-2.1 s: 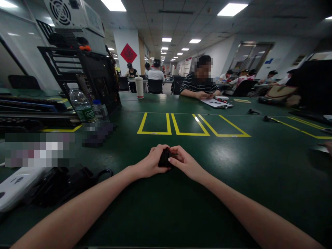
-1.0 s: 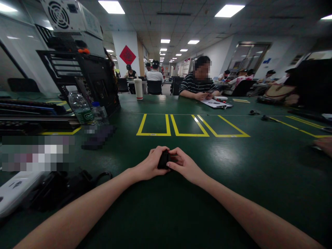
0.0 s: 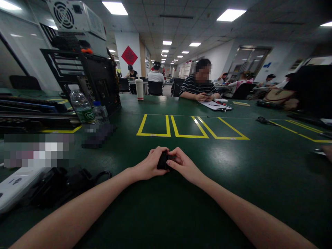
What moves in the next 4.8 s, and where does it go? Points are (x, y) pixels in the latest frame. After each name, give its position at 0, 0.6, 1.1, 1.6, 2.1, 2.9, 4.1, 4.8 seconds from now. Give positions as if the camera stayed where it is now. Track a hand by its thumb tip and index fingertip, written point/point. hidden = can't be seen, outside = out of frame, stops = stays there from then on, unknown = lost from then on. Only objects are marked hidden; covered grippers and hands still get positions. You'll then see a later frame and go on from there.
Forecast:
right hand: (168, 162)/(169, 158) (168, 168)/(169, 157) (169, 164)/(168, 157) (169, 163)/(169, 157) (167, 169)/(170, 157) (168, 170)/(169, 157) (169, 165)/(168, 157) (169, 168)/(169, 157)

